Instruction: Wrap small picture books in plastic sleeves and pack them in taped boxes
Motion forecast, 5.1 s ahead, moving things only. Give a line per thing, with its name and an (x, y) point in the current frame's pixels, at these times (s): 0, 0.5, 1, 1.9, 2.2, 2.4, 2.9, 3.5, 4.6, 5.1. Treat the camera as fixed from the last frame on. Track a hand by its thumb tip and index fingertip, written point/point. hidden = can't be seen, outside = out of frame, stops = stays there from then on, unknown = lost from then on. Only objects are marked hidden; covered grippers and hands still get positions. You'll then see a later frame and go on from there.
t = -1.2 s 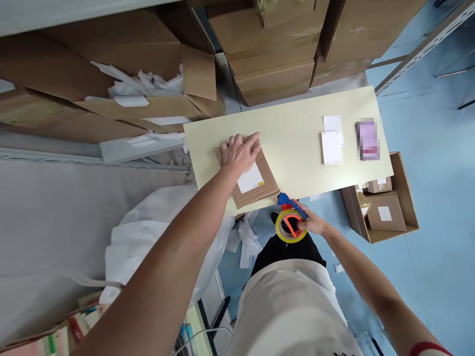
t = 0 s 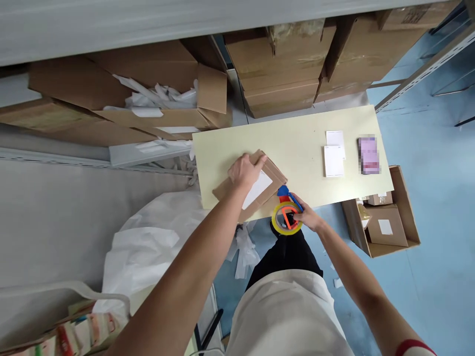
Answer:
small cardboard box: (250, 186) (248, 179) (249, 182) (240, 172) stops
blue and orange tape dispenser: (286, 212) (283, 173) (292, 230) (286, 175) (272, 199) (262, 217) (290, 215) (258, 252) outside outside
left hand: (263, 156)/(250, 159) (264, 157)/(255, 144) (264, 156)/(250, 150) (263, 172)/(246, 151) (264, 173)/(248, 152) (263, 171)/(247, 150) (258, 242)/(256, 223) (259, 264)/(241, 230) outside (198, 184)/(194, 186)
right hand: (294, 217)/(289, 191) (289, 175)/(275, 160) (294, 239)/(289, 209) (291, 183)/(285, 162) unknown

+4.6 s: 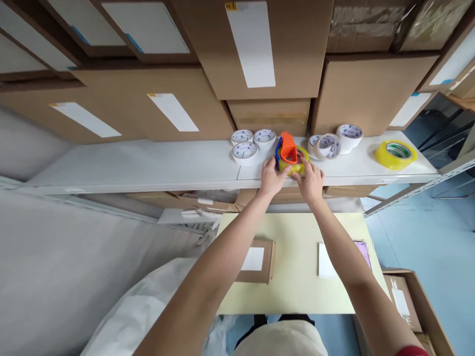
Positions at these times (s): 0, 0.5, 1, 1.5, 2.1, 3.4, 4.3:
small cardboard box: (251, 260) (251, 260) (263, 269) (271, 262) (265, 264) stops
white shipping label: (327, 261) (327, 261) (327, 261) (327, 261) (327, 261) (332, 264) (318, 254)
left hand: (290, 167)/(278, 153) (216, 268)/(212, 267) (240, 283)/(239, 270) (251, 265)/(248, 254) (276, 267)/(279, 253) (333, 274)/(328, 274) (317, 260)/(309, 236)
right hand: (297, 172)/(301, 157) (278, 285)/(279, 263) (277, 288)/(286, 270) (279, 287)/(296, 259) (313, 277)/(319, 257) (332, 281)/(333, 270) (327, 265)/(326, 269)

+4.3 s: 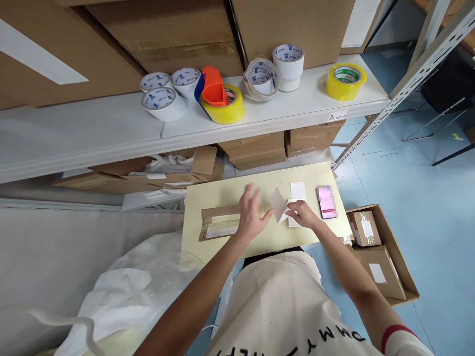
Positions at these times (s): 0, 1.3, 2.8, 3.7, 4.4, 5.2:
white shipping label: (278, 205) (267, 221) (208, 249) (210, 265) (215, 247) (211, 240)
label backing paper: hidden hidden hidden hidden (191, 241) (137, 207)
left hand: (273, 208)/(262, 189) (281, 208)/(279, 213) (184, 284)/(197, 269) (196, 278)/(207, 275) (181, 257)/(183, 263) (130, 210)/(132, 213)
right hand: (285, 211)/(286, 216) (286, 217)/(284, 217) (198, 282)/(184, 277) (203, 279)/(206, 271) (225, 241)/(235, 245) (210, 244)/(222, 246)

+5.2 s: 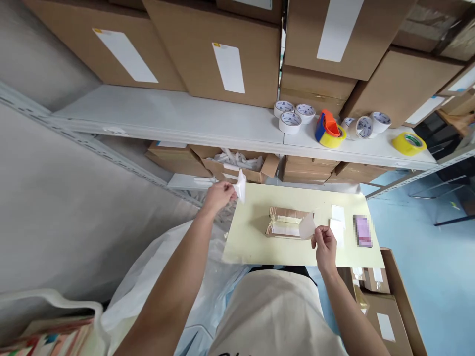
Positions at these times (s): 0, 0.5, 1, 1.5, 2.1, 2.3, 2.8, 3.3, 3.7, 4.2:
white shipping label: (307, 226) (295, 231) (292, 226) (292, 239) (291, 224) (291, 224) stops
left hand: (236, 187)/(235, 189) (290, 243)/(285, 228) (273, 225)/(272, 230) (278, 238)/(276, 245) (280, 220)/(278, 227) (279, 220)/(276, 227) (278, 221)/(278, 219) (288, 252)/(293, 225) (281, 241)/(283, 221) (278, 224)/(273, 208)
right hand: (318, 227)/(316, 234) (308, 228)/(306, 235) (311, 237)/(312, 228) (306, 242)/(308, 245) (304, 224)/(303, 223) (301, 226)/(300, 224) (302, 226)/(302, 219) (288, 243)/(293, 225) (292, 239)/(296, 223) (291, 243)/(296, 224)

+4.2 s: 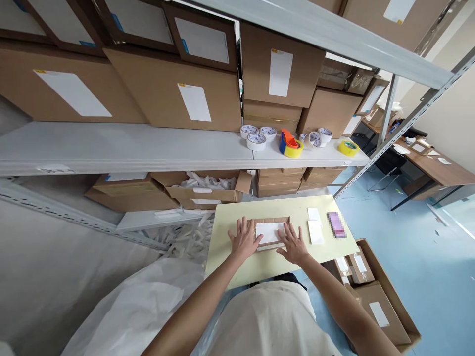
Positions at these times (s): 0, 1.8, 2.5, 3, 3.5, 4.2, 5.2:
small cardboard box: (269, 232) (409, 286) (424, 300) hidden hidden hidden hidden
white shipping label: (269, 232) (409, 289) hidden hidden hidden hidden hidden
left hand: (260, 234)/(253, 221) (397, 267)/(390, 264) (392, 270)/(382, 267) (335, 246)/(326, 245) (252, 298)/(247, 294) outside unknown
right hand: (276, 249)/(277, 231) (430, 312)/(427, 313) (409, 295)/(404, 290) (358, 246)/(349, 246) (276, 285)/(271, 272) (212, 355)/(211, 347) outside

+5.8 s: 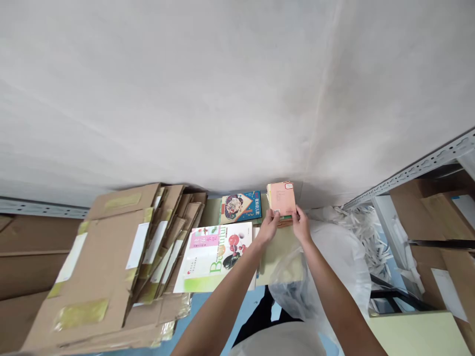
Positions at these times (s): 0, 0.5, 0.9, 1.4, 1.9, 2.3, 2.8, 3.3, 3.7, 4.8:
small pink picture book: (282, 198) (284, 210) (299, 256) outside outside outside outside hidden outside outside
left hand: (279, 211)/(277, 208) (283, 224)/(277, 218) (290, 283)/(281, 252) outside outside outside outside outside outside outside
right hand: (292, 211)/(292, 205) (292, 223)/(294, 217) (307, 283)/(313, 271) outside outside unknown

